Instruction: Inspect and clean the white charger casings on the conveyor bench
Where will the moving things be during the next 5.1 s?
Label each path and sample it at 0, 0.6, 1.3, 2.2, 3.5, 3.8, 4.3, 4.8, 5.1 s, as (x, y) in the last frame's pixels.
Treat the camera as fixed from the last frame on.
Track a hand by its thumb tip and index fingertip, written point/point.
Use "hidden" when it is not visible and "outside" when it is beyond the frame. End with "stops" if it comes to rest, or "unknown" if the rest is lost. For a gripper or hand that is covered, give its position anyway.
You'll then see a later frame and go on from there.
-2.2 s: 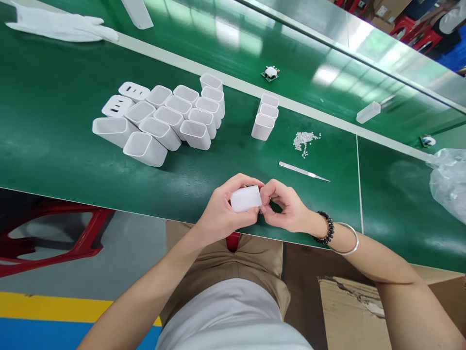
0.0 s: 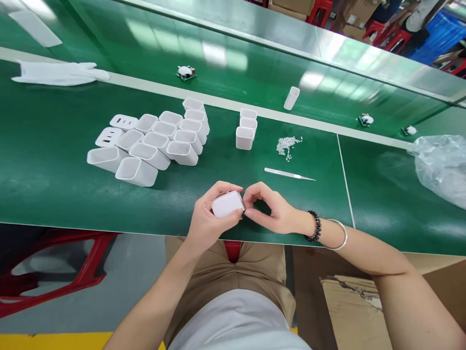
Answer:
white charger casing: (228, 204) (232, 209) (298, 140) (318, 105) stops
white charger casing: (245, 139) (245, 139) (245, 139) (244, 140) (240, 194) (245, 199) (247, 199) (237, 192) (238, 191)
left hand: (244, 209)/(240, 195) (244, 213)/(238, 193) (239, 197)/(241, 189) (243, 151)/(241, 143) (242, 200)/(228, 203) (244, 196)/(232, 195) (254, 196)/(254, 198) (242, 187)/(242, 188) (242, 192)/(241, 177)
right hand: (247, 215)/(246, 205) (240, 218)/(231, 199) (291, 153)/(294, 135) (347, 133)/(362, 124) (293, 145)/(293, 148) (294, 144)/(294, 147) (300, 138)/(299, 143) (265, 185)/(264, 191) (257, 193)/(255, 199)

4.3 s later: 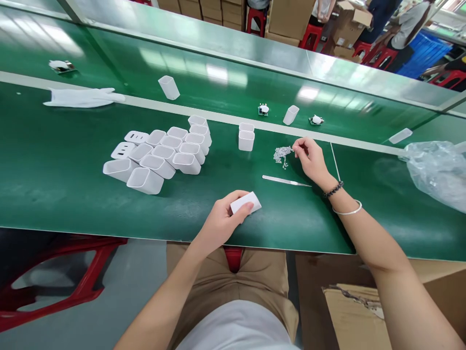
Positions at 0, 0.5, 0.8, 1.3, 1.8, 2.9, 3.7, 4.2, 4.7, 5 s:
white charger casing: (246, 204) (236, 198) (235, 197) (233, 197) (233, 196) (235, 198) (216, 188) (224, 195) (234, 204) (234, 204)
left hand: (252, 201)/(253, 204) (240, 193)/(241, 194) (240, 197)/(240, 184) (241, 196)/(243, 186) (240, 196)/(243, 186) (243, 197)/(245, 189) (222, 188)/(218, 177) (239, 200)/(229, 188) (251, 210)/(242, 198) (251, 210)/(242, 198)
right hand: (295, 147)/(294, 151) (261, 191)/(260, 196) (255, 198)/(252, 204) (255, 202)/(248, 206) (256, 202)/(246, 207) (253, 202)/(253, 204) (233, 229)/(237, 231) (236, 221)/(241, 223) (253, 198)/(248, 201) (255, 200)/(248, 202)

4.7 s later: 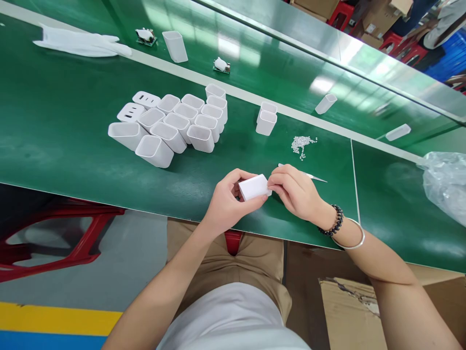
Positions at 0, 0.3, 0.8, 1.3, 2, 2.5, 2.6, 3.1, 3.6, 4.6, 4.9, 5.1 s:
white charger casing: (254, 189) (254, 189) (252, 187) (250, 187) (251, 190) (250, 187) (250, 187) (245, 193) stops
left hand: (270, 197)/(259, 184) (270, 197)/(259, 184) (268, 198)/(258, 182) (265, 198)/(256, 183) (266, 201)/(261, 183) (265, 198)/(255, 178) (265, 197)/(256, 179) (252, 181)/(251, 187) (252, 184)/(252, 188) (254, 185)/(254, 190) stops
right hand: (274, 185)/(267, 187) (276, 187)/(268, 189) (273, 187)/(267, 192) (268, 190)/(266, 193) (265, 194)/(268, 194) (264, 194)/(267, 193) (264, 195)/(267, 194) (258, 202)/(261, 200) (258, 204)/(260, 202) (259, 208)/(261, 203) stops

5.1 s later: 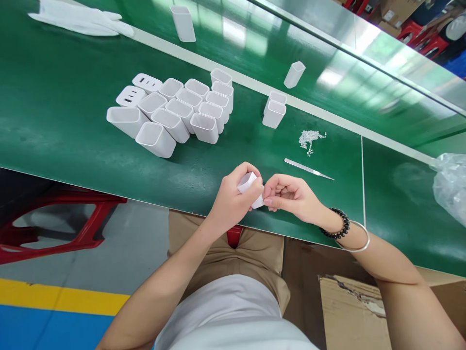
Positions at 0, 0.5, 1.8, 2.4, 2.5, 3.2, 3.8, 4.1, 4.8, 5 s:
right hand: (264, 206)/(266, 201) (265, 207)/(267, 202) (267, 207)/(269, 206) (268, 204)/(268, 210) (270, 202)/(268, 210) (270, 202)/(269, 210) (271, 200)/(268, 209) (270, 201)/(268, 209) (266, 203)/(264, 201) (267, 202)/(264, 204)

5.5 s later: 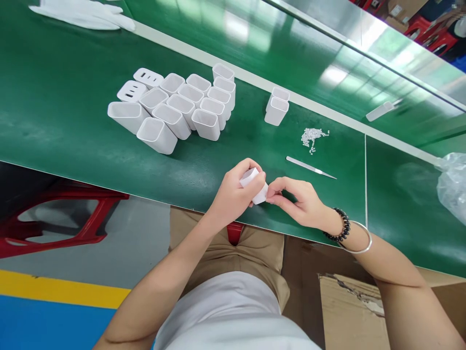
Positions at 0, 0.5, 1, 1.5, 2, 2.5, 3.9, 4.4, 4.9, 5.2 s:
white charger casing: (254, 186) (235, 187) (238, 185) (238, 174) (247, 180) stops
left hand: (266, 174)/(262, 182) (242, 177)/(240, 178) (244, 174)/(243, 177) (248, 178)/(242, 162) (261, 190)/(250, 171) (261, 190)/(251, 172) (257, 180)/(251, 172) (258, 178)/(251, 170) stops
right hand: (272, 197)/(270, 202) (278, 188)/(274, 191) (275, 192)/(275, 194) (273, 186)/(273, 190) (272, 181)/(268, 187) (270, 183)/(266, 188) (263, 194)/(258, 188) stops

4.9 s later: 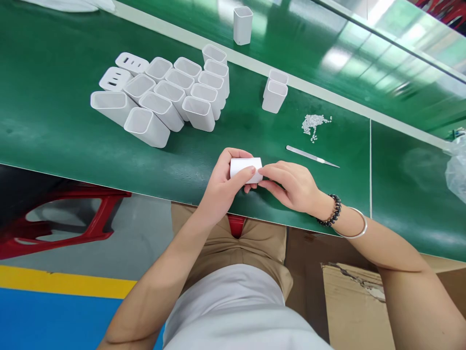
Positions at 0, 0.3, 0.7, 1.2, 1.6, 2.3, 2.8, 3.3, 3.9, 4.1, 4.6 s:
right hand: (263, 184)/(257, 177) (262, 184)/(257, 177) (263, 184)/(258, 177) (263, 185)/(255, 178) (262, 184)/(256, 179) (262, 184)/(257, 177) (263, 182)/(259, 179) (264, 181)/(260, 181) (264, 181)/(262, 183) (264, 182)/(260, 182) (264, 186)/(257, 186)

